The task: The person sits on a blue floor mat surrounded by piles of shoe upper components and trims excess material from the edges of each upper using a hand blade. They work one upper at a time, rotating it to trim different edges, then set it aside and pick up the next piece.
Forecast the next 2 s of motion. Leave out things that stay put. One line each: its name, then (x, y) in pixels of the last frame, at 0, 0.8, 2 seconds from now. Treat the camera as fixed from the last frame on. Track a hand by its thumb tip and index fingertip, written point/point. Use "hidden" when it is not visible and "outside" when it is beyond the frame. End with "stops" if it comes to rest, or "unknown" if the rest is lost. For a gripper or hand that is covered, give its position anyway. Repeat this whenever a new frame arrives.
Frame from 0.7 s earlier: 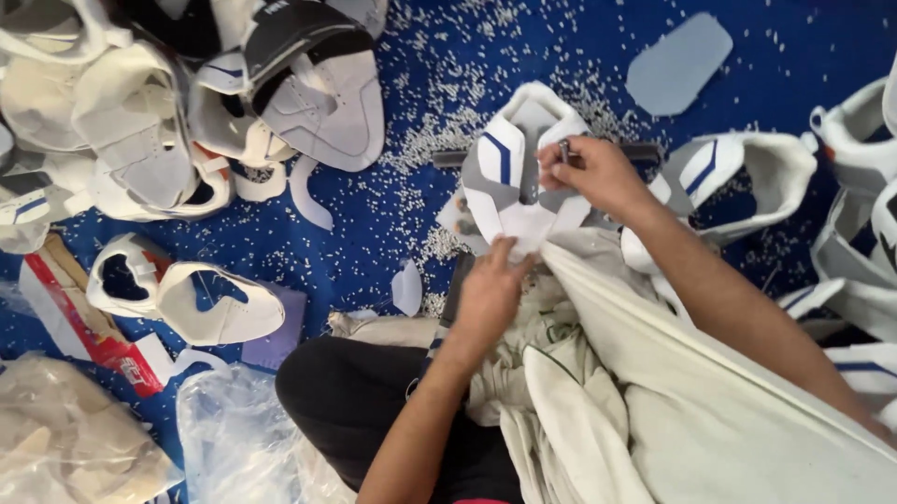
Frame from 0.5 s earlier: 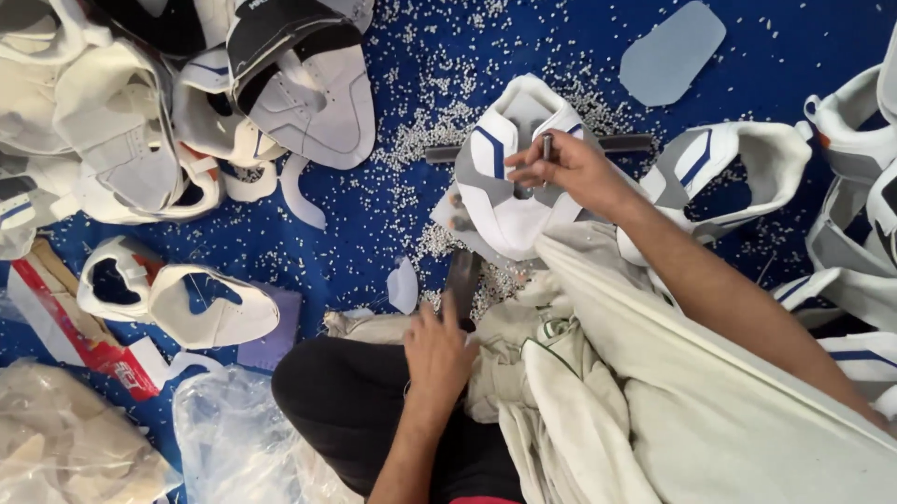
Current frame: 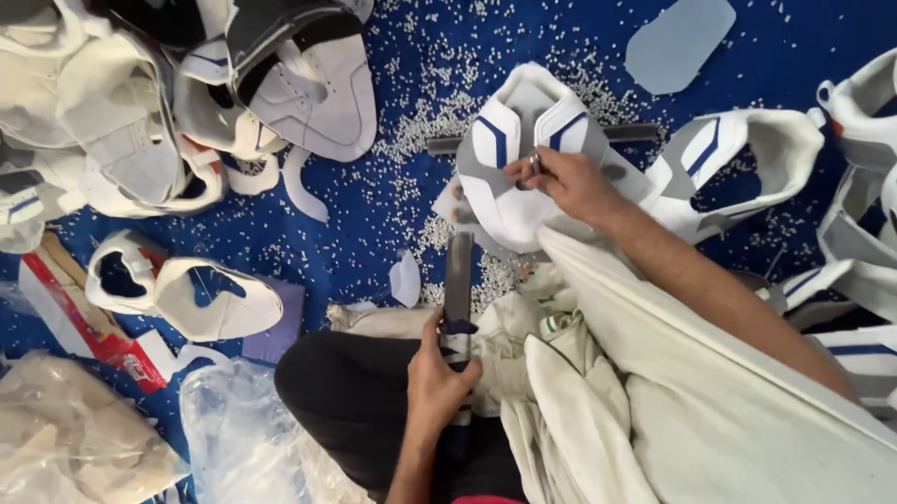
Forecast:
flat metal bar with taped handle: (457, 305) (447, 252) (483, 228)
small metal hole punch: (534, 165) (539, 145) (550, 130)
left hand: (477, 359)/(439, 307) (493, 307)/(458, 305) (514, 287)/(483, 277)
right hand: (534, 177)/(531, 177) (531, 145)/(527, 151) (542, 133)/(532, 136)

